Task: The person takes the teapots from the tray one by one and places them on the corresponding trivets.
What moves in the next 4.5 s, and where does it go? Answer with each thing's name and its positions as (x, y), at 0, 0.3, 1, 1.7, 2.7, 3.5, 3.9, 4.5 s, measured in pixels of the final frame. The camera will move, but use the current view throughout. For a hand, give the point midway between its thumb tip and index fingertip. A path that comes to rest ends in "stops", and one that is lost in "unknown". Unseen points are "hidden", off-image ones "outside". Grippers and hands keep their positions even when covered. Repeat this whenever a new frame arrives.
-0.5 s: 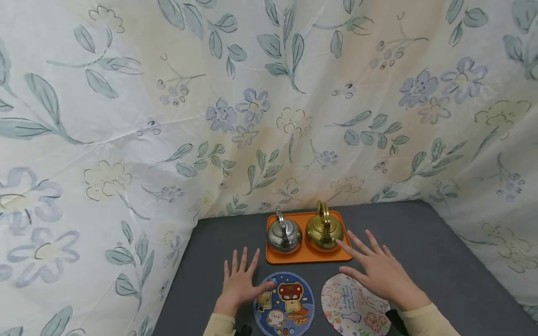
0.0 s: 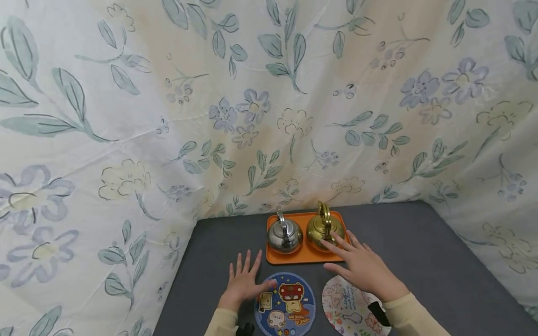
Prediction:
right hand: (326, 254) (320, 252) (313, 248) (314, 243) (302, 237) (293, 229) (287, 232) (283, 233)

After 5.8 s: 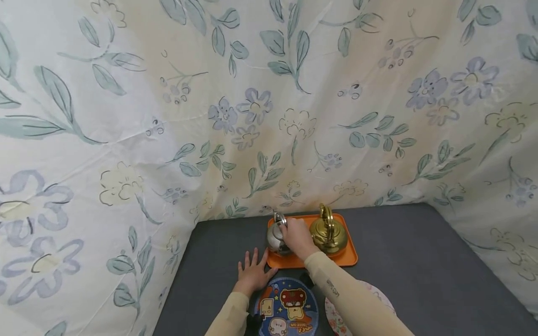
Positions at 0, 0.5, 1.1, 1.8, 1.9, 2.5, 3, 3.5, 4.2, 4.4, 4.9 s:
silver teapot: (282, 237) (282, 237) (282, 245) (284, 253) (285, 256) (285, 267) (286, 281) (285, 289) (286, 301) stops
right hand: (284, 229) (285, 229) (287, 236) (292, 245) (293, 248) (296, 261) (294, 275) (292, 286) (289, 294) (288, 295) (286, 298)

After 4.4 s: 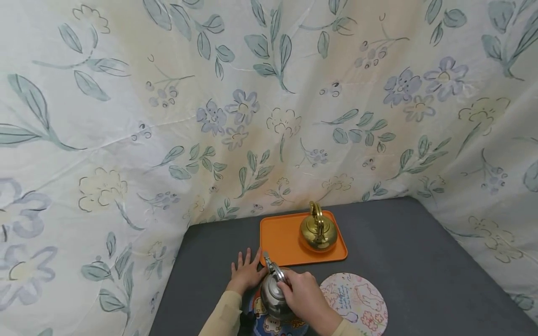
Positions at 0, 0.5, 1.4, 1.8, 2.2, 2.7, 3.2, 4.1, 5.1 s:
gold teapot: (318, 231) (318, 231) (318, 231) (317, 232) (315, 231) (315, 232) (317, 232) (319, 239) (326, 256)
right hand: (279, 285) (278, 287) (321, 229) (321, 225) (317, 226) (318, 224) (321, 224) (324, 227) (332, 250)

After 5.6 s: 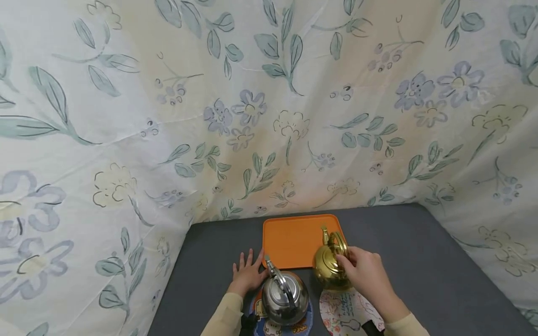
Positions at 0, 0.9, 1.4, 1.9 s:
gold teapot: (334, 266) (347, 285) (349, 293) (350, 292)
right hand: (341, 258) (353, 276) (356, 284) (358, 285)

